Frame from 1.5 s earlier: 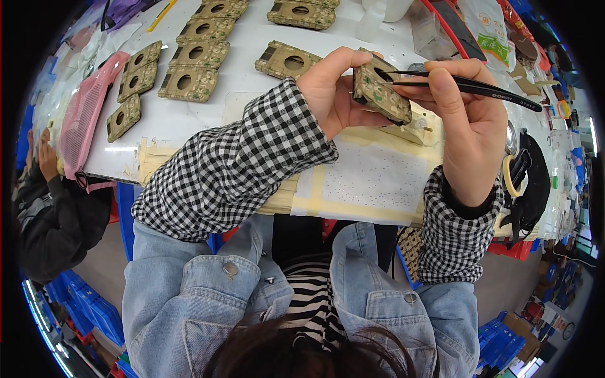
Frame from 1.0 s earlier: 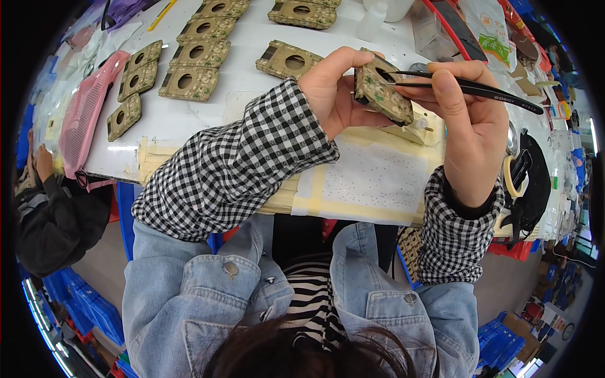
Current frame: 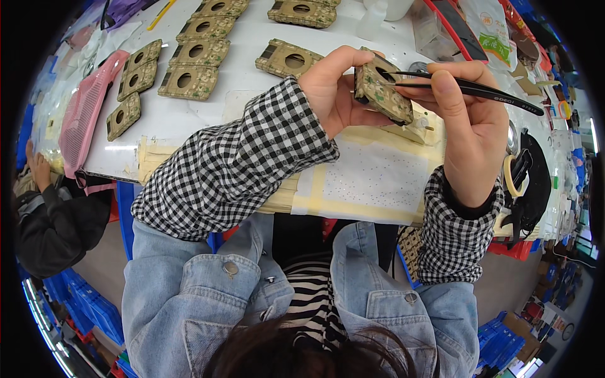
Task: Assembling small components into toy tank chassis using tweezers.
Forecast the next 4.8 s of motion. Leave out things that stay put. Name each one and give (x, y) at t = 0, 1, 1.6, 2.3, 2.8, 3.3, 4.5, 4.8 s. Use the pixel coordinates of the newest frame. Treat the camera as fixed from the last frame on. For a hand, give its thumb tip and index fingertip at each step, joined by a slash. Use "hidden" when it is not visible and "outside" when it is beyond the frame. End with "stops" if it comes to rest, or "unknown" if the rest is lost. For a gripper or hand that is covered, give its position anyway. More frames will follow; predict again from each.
camouflage toy tank chassis: (382, 88) (382, 88) (382, 88) (382, 88) (377, 81) (372, 79) (380, 91) (380, 91)
black tweezers: (469, 88) hidden hidden (470, 89) (495, 134) (458, 162) (470, 128) (469, 128)
small glue applicator stick with yellowish handle: hidden hidden hidden hidden (428, 128) (431, 128) (432, 91) (431, 91)

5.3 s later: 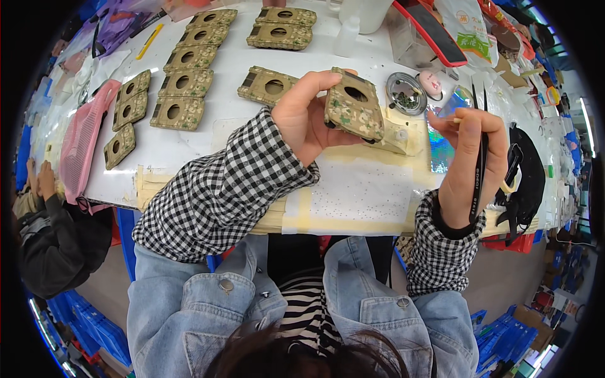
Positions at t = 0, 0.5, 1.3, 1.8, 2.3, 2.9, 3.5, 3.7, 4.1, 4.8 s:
camouflage toy tank chassis: (354, 106) (348, 95) (349, 94) hidden hidden (350, 94) stops
black tweezers: (481, 153) (446, 168) (405, 212) (401, 211) (401, 210) (403, 210) (409, 199) (409, 199) (408, 198) (418, 198)
small glue applicator stick with yellowish handle: (454, 120) (411, 128) stops
right hand: (466, 116)/(453, 114) (428, 133)/(433, 119) (381, 208)/(382, 197) (379, 205)/(381, 195) (380, 206)/(381, 195) (381, 205)/(384, 195) (391, 189)/(382, 191) (389, 190)/(381, 191) (389, 190)/(380, 192) (408, 187)/(394, 188)

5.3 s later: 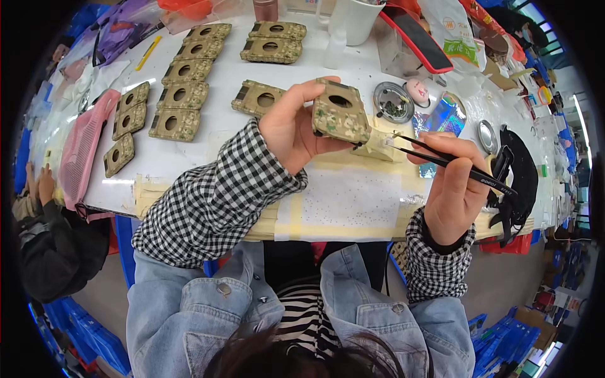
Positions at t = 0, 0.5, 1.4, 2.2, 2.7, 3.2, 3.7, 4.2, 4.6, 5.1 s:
black tweezers: (456, 164) (431, 139) (427, 139) (428, 140) (457, 137) (470, 167) (454, 170) (423, 170) (441, 163) (455, 163)
small glue applicator stick with yellowish handle: (396, 136) (396, 136) (396, 136) (396, 136) (396, 136) (396, 136) (396, 136) (394, 133) (414, 131) (425, 130)
right hand: (454, 154)/(430, 139) (411, 125)/(393, 111) (406, 126)/(389, 112) (410, 124)/(390, 111) (480, 139)/(439, 104) (474, 144)/(458, 136) (438, 138)/(432, 132) (403, 141)/(409, 132) (429, 137)/(433, 132) (435, 134)/(431, 123)

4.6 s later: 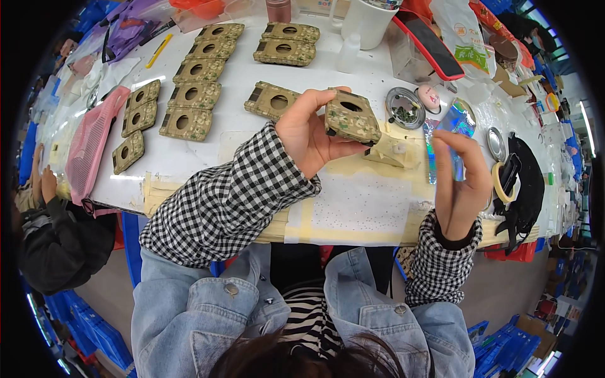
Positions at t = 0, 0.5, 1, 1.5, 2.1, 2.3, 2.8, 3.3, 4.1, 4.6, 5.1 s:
camouflage toy tank chassis: (352, 117) (356, 122) (354, 123) (354, 123) (358, 128) (358, 127) (358, 127) (353, 119) (363, 142) (360, 138) (358, 134)
black tweezers: (452, 170) (466, 172) (448, 171) (469, 188) (443, 163) (443, 164) (446, 163) (435, 171) (430, 170) (436, 172) (453, 181)
small glue applicator stick with yellowish handle: (426, 138) (439, 138) (424, 140) (447, 149) (411, 131) (411, 131) (415, 130) (411, 140) hidden hidden (401, 141)
right hand: (441, 144)/(445, 140) (448, 142)/(444, 131) (432, 143)/(437, 139) (451, 150)/(454, 144) (423, 130)/(418, 123) (422, 130)/(417, 124) (428, 127)/(421, 123) (421, 143)/(427, 139) (453, 173)/(414, 137) (487, 170)/(419, 149) (476, 181)/(434, 143)

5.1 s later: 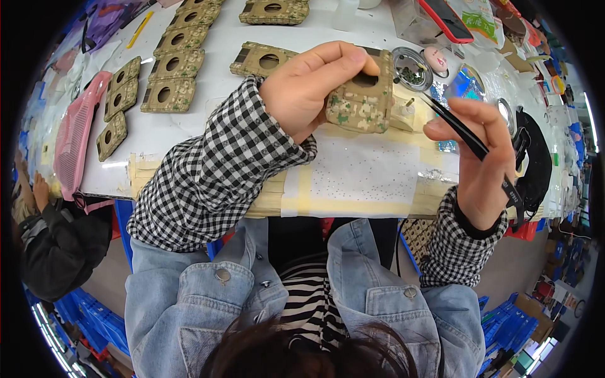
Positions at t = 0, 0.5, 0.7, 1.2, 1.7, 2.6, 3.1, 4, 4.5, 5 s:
camouflage toy tank chassis: (362, 92) (355, 81) stops
black tweezers: (475, 146) (435, 168) (428, 165) (427, 165) (427, 163) (427, 162) (427, 163) (426, 164) (427, 164) (448, 160)
left hand: (358, 55)/(374, 74) (343, 48)/(362, 63) (343, 48)/(363, 63) (343, 48)/(361, 65) (343, 49)/(361, 65) (344, 51)/(361, 66) (344, 51)/(361, 65) (344, 51)/(362, 65) (344, 49)/(361, 64) (340, 48)/(361, 65)
right hand: (503, 149)/(451, 103) (413, 161)/(405, 159) (412, 158)/(403, 157) stops

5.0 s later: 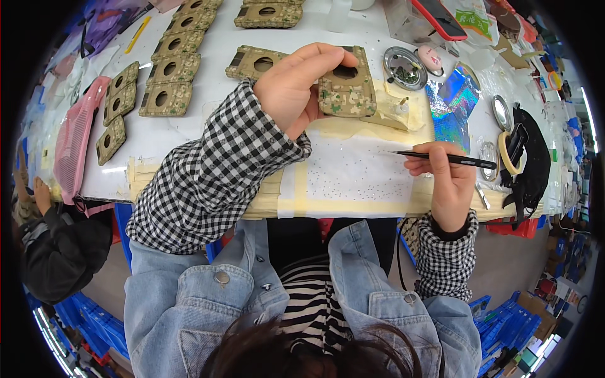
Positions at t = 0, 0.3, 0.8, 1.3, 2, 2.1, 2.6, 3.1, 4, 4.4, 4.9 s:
camouflage toy tank chassis: (346, 83) (347, 84) (340, 82) (341, 85) (339, 83) (339, 83) (340, 83) (340, 80) (340, 82) (340, 81) (350, 64)
black tweezers: (445, 158) (486, 105) (453, 82) (444, 87) (443, 90) (443, 91) (443, 93) (444, 96) (442, 100) (444, 88) (464, 83)
left hand: (333, 49)/(355, 65) (334, 46)/(364, 59) (341, 45)/(365, 56) (340, 59)/(363, 55) (341, 64)/(360, 54) (342, 66)/(360, 55) (343, 72)/(360, 55) (343, 82)/(359, 53) (339, 88)/(359, 55) (338, 71)/(359, 51) (320, 19)/(349, 18)
right hand: (436, 147)/(419, 149) (467, 92)/(442, 89) (439, 72)/(412, 72) (419, 77)/(396, 79) (406, 82)/(393, 79) (406, 83)/(392, 80) unknown

